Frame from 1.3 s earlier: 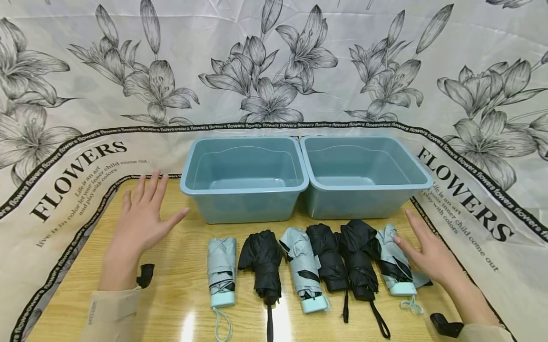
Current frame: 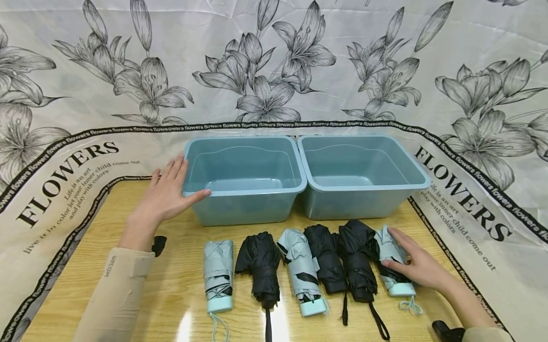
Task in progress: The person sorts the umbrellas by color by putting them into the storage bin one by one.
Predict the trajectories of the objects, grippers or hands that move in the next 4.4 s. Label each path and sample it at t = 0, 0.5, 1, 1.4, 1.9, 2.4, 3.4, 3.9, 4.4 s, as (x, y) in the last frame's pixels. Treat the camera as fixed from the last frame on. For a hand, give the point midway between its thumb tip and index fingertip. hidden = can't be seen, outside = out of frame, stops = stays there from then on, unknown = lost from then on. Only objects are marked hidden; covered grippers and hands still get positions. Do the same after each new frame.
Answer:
light blue folded umbrella: (392, 259) (393, 260) (398, 258) (401, 253) (400, 239) (371, 199) (285, 147) (261, 158) (257, 169)
right hand: (392, 242) (391, 243) (393, 242) (403, 236) (407, 222) (381, 183) (294, 130) (266, 144) (261, 162)

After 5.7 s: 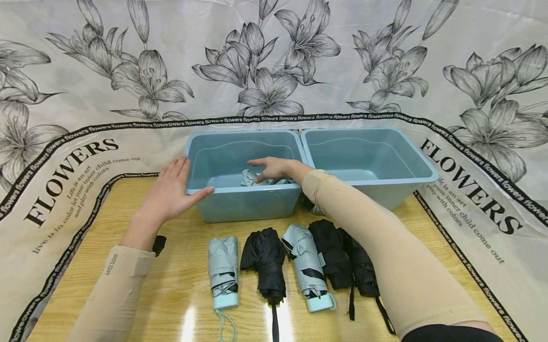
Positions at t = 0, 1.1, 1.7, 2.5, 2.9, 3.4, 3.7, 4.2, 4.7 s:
light blue folded umbrella: (253, 179) (265, 179) stops
black folded umbrella: (362, 264) (362, 264) (362, 264) (362, 264) (367, 256) (366, 256) (365, 257) (370, 257) (376, 243)
right hand: (259, 172) (293, 149) (361, 175) (386, 230) (374, 234) (363, 234) (361, 235) (367, 235) (378, 221)

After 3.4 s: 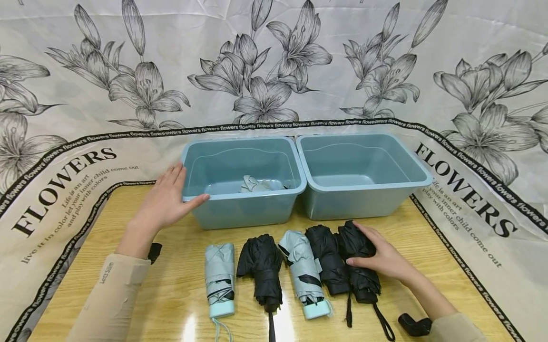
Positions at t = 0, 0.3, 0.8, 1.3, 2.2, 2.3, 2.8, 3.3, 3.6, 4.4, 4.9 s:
black folded umbrella: (360, 260) (360, 261) (365, 261) (369, 247) (380, 182) (381, 172) (373, 130) (349, 135) (338, 148) (322, 169) (319, 172)
right hand: (359, 239) (357, 240) (363, 239) (373, 225) (394, 165) (395, 155) (387, 115) (361, 119) (346, 131) (324, 163) (321, 171)

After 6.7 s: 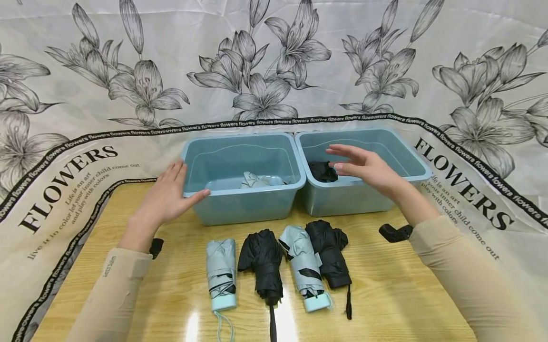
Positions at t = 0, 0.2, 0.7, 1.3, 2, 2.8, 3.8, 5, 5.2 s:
black folded umbrella: (330, 254) (330, 254) (330, 254) (330, 254) (329, 254) (328, 255) (334, 246) (363, 166) (369, 147)
right hand: (341, 156) (346, 167) (351, 207) (333, 238) (325, 237) (321, 238) (330, 228) (368, 147) (376, 128)

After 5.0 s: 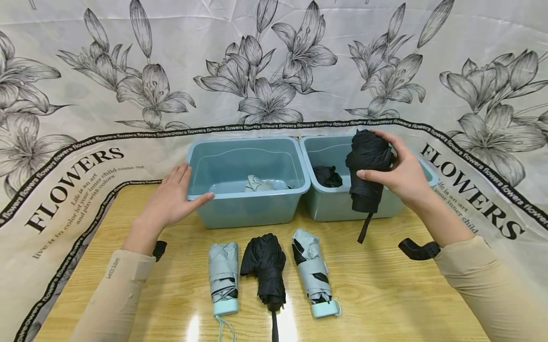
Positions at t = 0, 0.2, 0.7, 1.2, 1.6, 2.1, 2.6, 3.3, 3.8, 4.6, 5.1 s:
black folded umbrella: (369, 171) (375, 152) (377, 136) (367, 155) (359, 166) (351, 174) (347, 176) stops
right hand: (374, 151) (382, 133) (386, 119) (370, 140) (358, 158) (353, 172) (354, 175) (353, 172) (353, 163) (337, 189) (314, 231)

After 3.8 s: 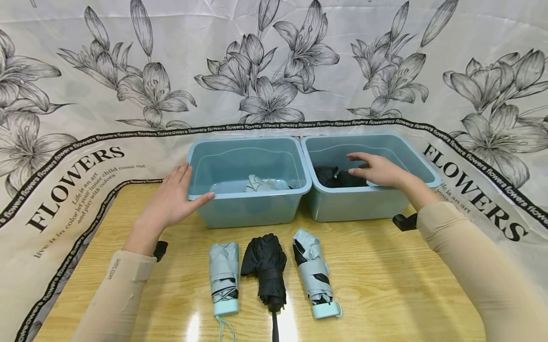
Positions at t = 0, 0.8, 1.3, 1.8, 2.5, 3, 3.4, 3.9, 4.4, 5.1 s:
light blue folded umbrella: (313, 273) (313, 273) (313, 273) (314, 272) (313, 274) (314, 276) (314, 277) (311, 265) (301, 241) (302, 238)
right hand: (355, 163) (339, 189) (315, 232) (306, 252) (304, 256) (306, 256) (307, 256) (306, 241) (300, 217) (299, 209)

